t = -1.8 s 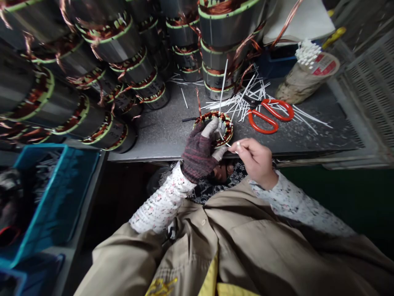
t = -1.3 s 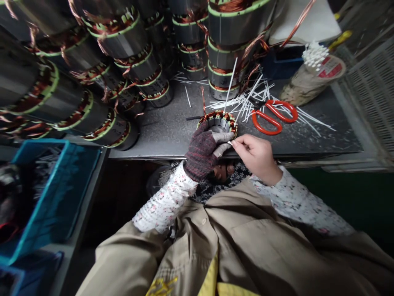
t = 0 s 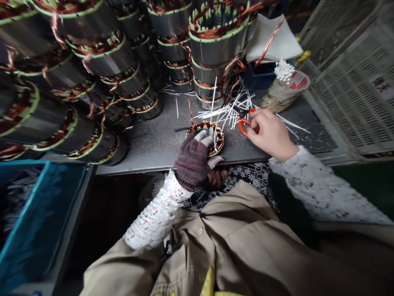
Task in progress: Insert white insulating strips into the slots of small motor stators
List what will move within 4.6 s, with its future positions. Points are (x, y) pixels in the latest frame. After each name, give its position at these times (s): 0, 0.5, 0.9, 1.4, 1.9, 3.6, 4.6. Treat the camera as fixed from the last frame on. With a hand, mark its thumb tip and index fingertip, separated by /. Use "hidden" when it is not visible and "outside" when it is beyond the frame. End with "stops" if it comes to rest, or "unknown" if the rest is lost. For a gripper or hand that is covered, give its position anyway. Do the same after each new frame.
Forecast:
red-handled scissors: (247, 122) (254, 130) (243, 142) (249, 153) (254, 138) (260, 133) (260, 133)
copper-wound motor stator: (206, 141) (204, 141) (204, 141) (205, 140) (170, 140) (144, 133) (144, 133)
copper-wound motor stator: (219, 35) (219, 35) (219, 35) (219, 35) (219, 35) (219, 35) (204, 139)
white plastic strip: (214, 99) (214, 103) (224, 120) hidden hidden hidden hidden
white plastic strip: hidden hidden hidden hidden hidden (300, 87) (220, 149)
left hand: (219, 156)/(213, 143) (216, 160)/(210, 147) (215, 160)/(209, 147) (216, 160)/(207, 149) (183, 153)/(173, 145) (237, 192)/(242, 186) (220, 152)/(211, 128)
right hand: (245, 131)/(250, 134) (249, 135)/(246, 117) (233, 137)/(230, 127) (241, 152)/(233, 142) (251, 138)/(248, 126) (265, 108)/(264, 108) (230, 156)/(227, 161)

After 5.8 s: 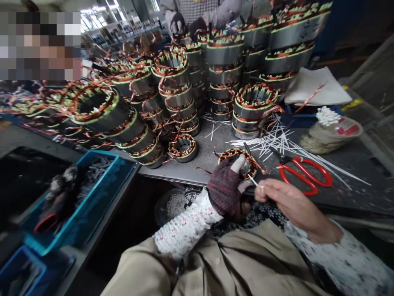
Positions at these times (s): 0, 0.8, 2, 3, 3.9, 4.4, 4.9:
white plastic strip: (254, 182) hidden (258, 143) hidden hidden hidden hidden
white plastic strip: hidden hidden (265, 190) (252, 179) (256, 184) (251, 166) (247, 151)
left hand: (250, 180)/(244, 155) (234, 176)/(234, 173) (248, 183)/(247, 177) (247, 174)/(252, 170) (248, 181)/(246, 180) (245, 186)/(254, 176) (240, 183)/(246, 180)
right hand: (270, 184)/(269, 199) (243, 181)/(244, 180) (278, 205)/(277, 215) (258, 179)/(256, 187) (278, 190)/(276, 205) (255, 169)/(254, 172) (314, 145)/(314, 149)

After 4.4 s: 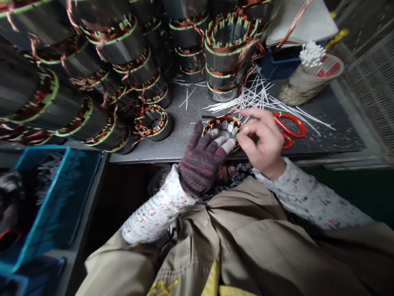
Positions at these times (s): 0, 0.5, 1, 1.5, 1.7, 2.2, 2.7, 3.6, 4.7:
red-handled scissors: (286, 128) (286, 128) (286, 128) (286, 128) (286, 128) (286, 128) (286, 128) (272, 131) (262, 156)
copper-wound motor stator: (222, 133) (230, 132) (221, 131) (220, 132) (218, 132) (217, 132) (216, 132) (218, 137) (218, 136)
white plastic strip: (228, 130) (223, 114) (219, 101) (218, 95) (218, 95) (218, 95) (217, 95) (226, 103) hidden
white plastic strip: hidden hidden (307, 83) (235, 149) (232, 145) (233, 145) (238, 150) (240, 156) (215, 128)
left hand: (225, 153)/(232, 141) (218, 151)/(225, 147) (230, 152)/(227, 147) (230, 150)/(227, 127) (227, 144)/(226, 130) (229, 145)/(232, 142) (231, 148)/(225, 147) (228, 160)/(217, 147) (222, 161)/(220, 147)
right hand: (232, 133)/(232, 137) (293, 93)/(293, 99) (303, 106)/(293, 99) (247, 151)/(244, 163) (235, 144)/(235, 151) (231, 145)/(236, 151) (263, 148)/(266, 166) (275, 130)/(265, 116) (252, 150)/(243, 142)

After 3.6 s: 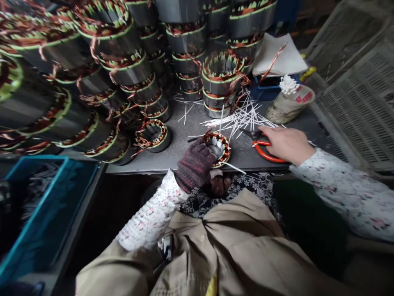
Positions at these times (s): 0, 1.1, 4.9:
red-handled scissors: (263, 145) (255, 169) (267, 140)
copper-wound motor stator: (215, 150) (214, 149) (146, 125)
white plastic strip: (235, 168) (212, 141) hidden
left hand: (224, 172)/(214, 159) (218, 173)/(217, 159) (242, 200)/(244, 191)
right hand: (266, 144)/(257, 131) (246, 163)/(238, 155) (304, 95)/(308, 93)

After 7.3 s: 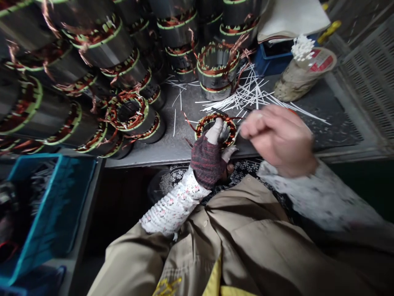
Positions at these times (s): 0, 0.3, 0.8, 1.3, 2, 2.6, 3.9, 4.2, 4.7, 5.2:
copper-wound motor stator: (215, 132) (218, 132) (217, 132) (210, 133) (206, 133) (207, 132) (206, 132) (206, 133) (212, 133) (214, 134)
white plastic strip: hidden hidden hidden (314, 67) (224, 141) (230, 145) (224, 144) (235, 144) (227, 139) (221, 118)
left hand: (234, 147)/(219, 120) (222, 152)/(227, 131) (210, 145)/(214, 145) (222, 150)/(219, 144) (222, 146)/(212, 118) (225, 146)/(213, 118) (219, 144)/(224, 138) (220, 143)/(221, 136) (227, 151)/(226, 144) (208, 146)/(211, 145)
right hand: (252, 114)/(255, 132) (219, 144)/(223, 143) (234, 138)/(236, 140) (276, 92)/(280, 91) (242, 151)/(235, 157) (246, 151)/(244, 160) (221, 142)/(227, 148) (232, 147)/(239, 160) (230, 114)/(235, 131) (229, 151)/(215, 147)

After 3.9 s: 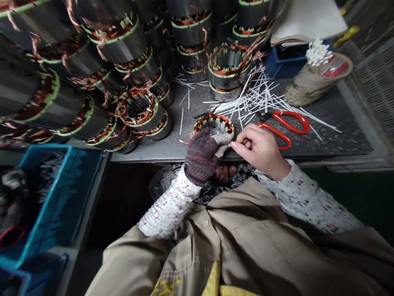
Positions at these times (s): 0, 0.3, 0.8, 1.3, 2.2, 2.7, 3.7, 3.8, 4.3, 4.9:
white plastic strip: (230, 145) (243, 145) (236, 139) (230, 118) (222, 88) (224, 87) (223, 88) (223, 88) (225, 88) (221, 88)
white plastic strip: hidden hidden hidden hidden hidden (262, 126) (246, 161) (245, 161) (241, 143) (247, 171)
left hand: (225, 144)/(231, 138) (227, 144)/(229, 136) (233, 151)/(232, 145) (214, 146)/(217, 144) (230, 150)/(226, 147) (230, 150)/(226, 145) (229, 150)/(224, 146) (229, 151)/(224, 145) (231, 152)/(225, 145) (227, 150)/(223, 146)
right hand: (227, 142)/(234, 148) (241, 147)/(246, 161) (241, 114)/(244, 132) (235, 152)/(222, 147) (260, 111)/(255, 114) (272, 149)/(262, 149) (264, 166)/(254, 174) (264, 167)/(255, 175) (262, 163)/(248, 164) (236, 162)/(234, 140)

